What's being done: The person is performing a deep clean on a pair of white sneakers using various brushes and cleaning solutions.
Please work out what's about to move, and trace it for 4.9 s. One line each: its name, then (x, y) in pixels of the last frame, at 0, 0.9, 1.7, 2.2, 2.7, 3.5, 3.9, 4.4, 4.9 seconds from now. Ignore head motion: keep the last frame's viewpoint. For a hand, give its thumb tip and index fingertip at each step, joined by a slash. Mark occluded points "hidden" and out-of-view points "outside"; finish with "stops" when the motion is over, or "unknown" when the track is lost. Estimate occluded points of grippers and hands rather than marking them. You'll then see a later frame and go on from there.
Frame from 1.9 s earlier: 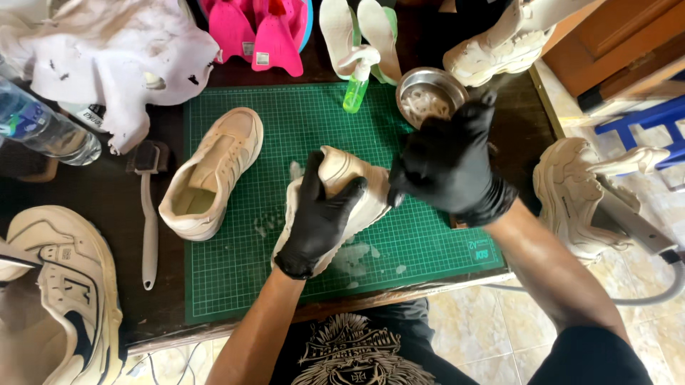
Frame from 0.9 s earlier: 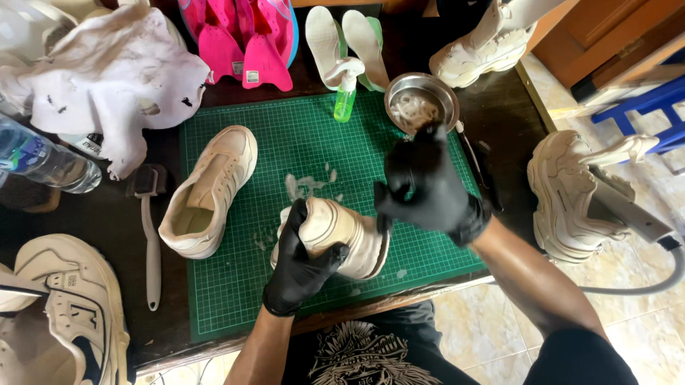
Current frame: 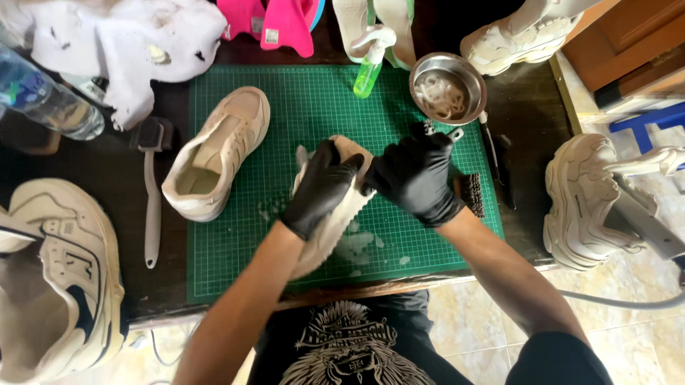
white sneaker: (330, 205) (327, 205) (326, 206) (328, 206) (327, 205) (323, 200) (323, 202) (332, 191) (331, 185)
small black-handled detailing brush: (412, 161) (400, 159) (396, 157) (398, 164) (401, 163) (409, 163) (390, 182) (385, 192) (390, 175)
left hand: (354, 159)/(345, 145) (354, 169)/(350, 159) (355, 171)/(350, 162) (356, 172)/(352, 165) (356, 171)/(351, 163) (343, 166)/(343, 170) (339, 169)/(338, 173) (349, 153)/(347, 151) (346, 195)/(315, 179)
right hand: (368, 163)/(389, 174) (369, 163)/(381, 176) (370, 150)/(383, 167) (363, 168)/(378, 185) (362, 170)/(369, 174) (380, 159)/(385, 184) (366, 172)/(373, 194) (355, 184)/(374, 206) (366, 170)/(380, 189)

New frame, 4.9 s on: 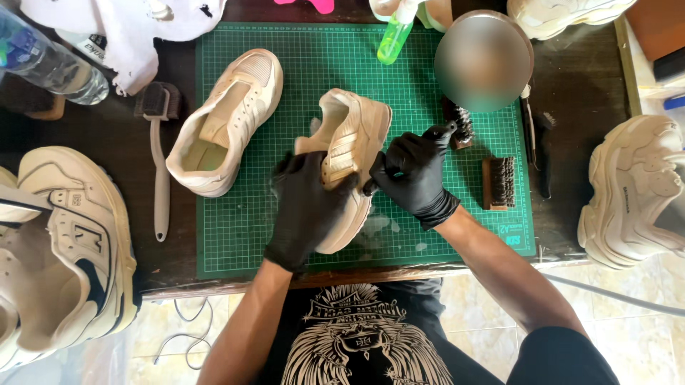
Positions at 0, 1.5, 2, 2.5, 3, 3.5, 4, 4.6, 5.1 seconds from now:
white sneaker: (345, 166) (350, 151) (351, 151) (350, 150) (350, 150) (350, 149) (346, 152) (352, 155) (356, 159)
small black-handled detailing brush: (410, 158) (422, 196) (417, 207) (420, 219) (431, 194) (444, 161) (424, 171) (460, 188) (458, 191)
left hand: (360, 179)/(327, 158) (360, 145)/(351, 144) (360, 145)/(348, 143) (364, 146)/(356, 146) (363, 148)/(355, 148) (362, 149)/(349, 147) (354, 147)/(345, 140) (377, 203)/(378, 151) (363, 236)/(381, 189)
right hand: (383, 152)/(398, 174) (387, 189)/(397, 205) (382, 204)/(394, 222) (385, 213)/(396, 228) (398, 188)/(405, 212) (407, 161)/(416, 184) (397, 155)/(410, 178) (451, 177)/(436, 182) (444, 198)/(430, 184)

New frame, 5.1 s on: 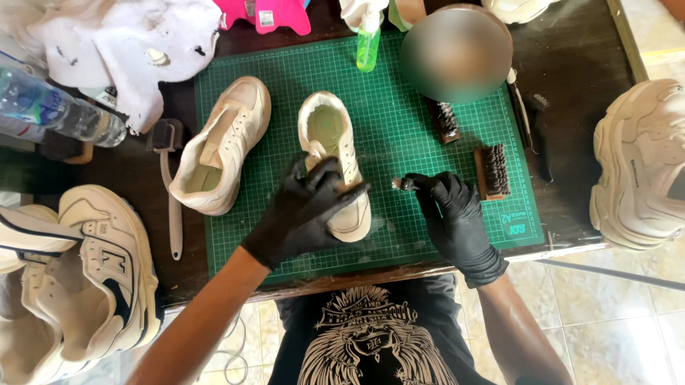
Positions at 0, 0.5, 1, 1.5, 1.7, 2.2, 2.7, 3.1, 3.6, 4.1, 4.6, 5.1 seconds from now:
white sneaker: (333, 166) (340, 191) (331, 194) (326, 191) (325, 189) (323, 187) (318, 188) (311, 192) (312, 191) (315, 186) (309, 189) (312, 192)
small black-handled detailing brush: (433, 185) (468, 204) (478, 197) (474, 154) (463, 162) (470, 152) (527, 87) (505, 38) (517, 37) (447, 174) (436, 170) (430, 165)
left hand: (350, 238)/(359, 191) (402, 239)/(372, 180) (395, 231)/(396, 178) (396, 223)/(384, 189) (390, 223)/(390, 189) (389, 213)/(378, 181) (380, 225)/(374, 177) (362, 233)/(358, 182) (368, 228)/(366, 182) (390, 211)/(377, 175) (369, 210)/(364, 183) (372, 220)/(367, 186)
right hand: (422, 193)/(405, 181) (438, 216)/(432, 218) (402, 190)/(446, 205) (396, 188)/(420, 210) (403, 163)/(422, 186) (378, 163)/(413, 195) (460, 74)/(472, 106) (475, 32)/(484, 45) (476, 16)/(500, 36) (391, 167)/(417, 193) (373, 168)/(408, 187) (352, 169)/(383, 202)

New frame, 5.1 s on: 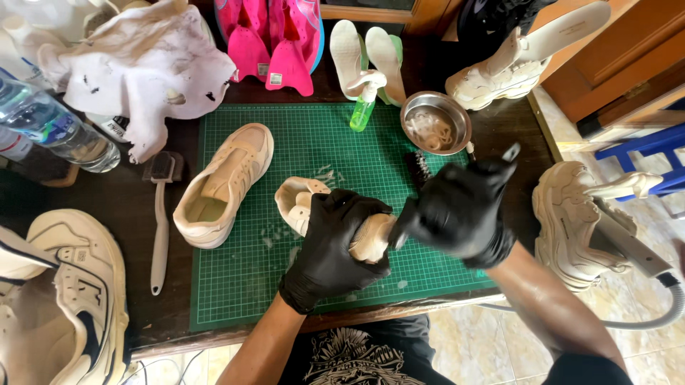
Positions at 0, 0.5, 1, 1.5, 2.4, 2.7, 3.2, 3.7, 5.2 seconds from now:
small black-handled detailing brush: (455, 196) (457, 189) (456, 182) (451, 181) (442, 189) (420, 176) (411, 173) (414, 172) (443, 189)
left hand: (385, 246)/(385, 216) (390, 243)/(386, 218) (386, 242)/(380, 221) (384, 245)/(373, 211) (385, 266)/(368, 209) (383, 269)/(369, 210) (377, 269)/(361, 207) (378, 267)/(368, 214) (383, 255)/(373, 213)
right hand: (395, 196)/(414, 224) (406, 186)/(421, 208) (404, 185)/(419, 206) (400, 181)/(422, 210) (397, 185)/(415, 217) (383, 170)/(407, 201) (379, 167)/(402, 194) (379, 169)/(403, 194) (387, 196)/(405, 217)

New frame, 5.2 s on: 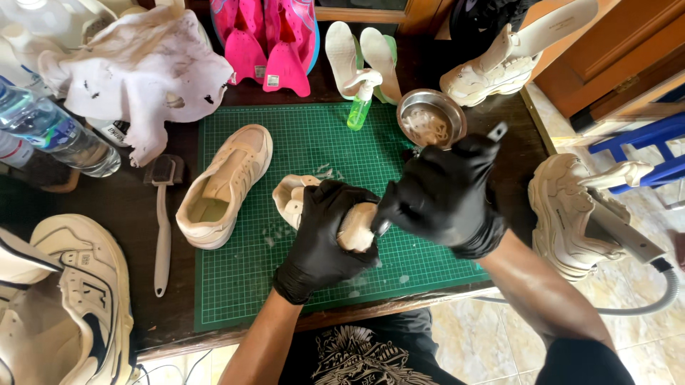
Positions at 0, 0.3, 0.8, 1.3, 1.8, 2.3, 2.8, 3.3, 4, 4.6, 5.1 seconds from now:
white sneaker: (325, 214) (319, 218) (323, 216) (328, 210) (329, 207) (328, 201) (331, 207) (303, 194) (288, 191) (289, 194) (283, 187)
small black-handled detailing brush: (440, 180) (421, 208) (426, 195) (424, 164) (433, 146) (435, 142) (417, 157) (440, 164) (358, 176) (367, 171) (394, 190)
left hand: (385, 249)/(374, 208) (381, 244)/(367, 206) (383, 231)/(375, 210) (384, 229)/(372, 206) (377, 226)/(365, 215) (374, 226)/(372, 198) (360, 190)/(342, 195) (284, 163)/(305, 153) (243, 152)/(265, 153) (245, 151)/(266, 147) (259, 144)/(255, 130)
right hand: (386, 189)/(405, 209) (378, 201)/(398, 222) (386, 187)/(404, 207) (362, 177)/(397, 190) (375, 174)/(396, 183) (374, 174)/(394, 188) (382, 145)/(400, 179) (407, 151)/(417, 184) (332, 169)/(343, 196) (343, 154)/(352, 180) (377, 185)/(381, 182)

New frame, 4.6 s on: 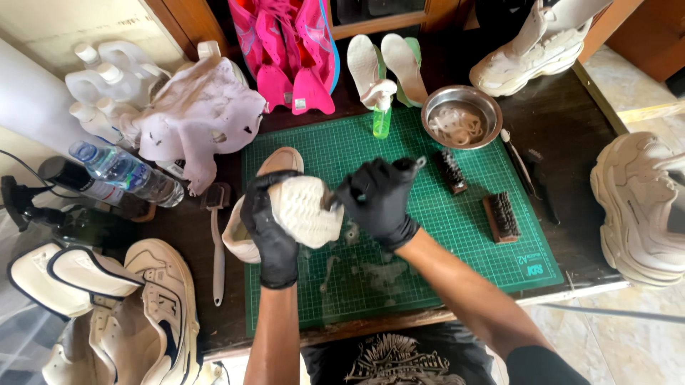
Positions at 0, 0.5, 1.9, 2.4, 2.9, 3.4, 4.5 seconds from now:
white sneaker: (303, 212) (296, 205) (320, 200) (322, 205) (326, 205) (328, 204) (350, 210)
small black-handled detailing brush: (375, 183) (420, 196) (424, 198) (418, 198) (418, 198) (417, 199) (459, 208)
left hand: (260, 178)/(279, 171) (271, 171)/(268, 158) (303, 168)/(268, 151) (305, 171)/(283, 154) (322, 175)/(295, 156) (332, 179)/(297, 156) (387, 205)/(352, 169)
right hand: (350, 170)/(360, 194) (404, 192)/(407, 188) (406, 205)/(406, 201) (406, 204)/(407, 201) (407, 203)/(407, 199) (412, 204)/(411, 198) outside

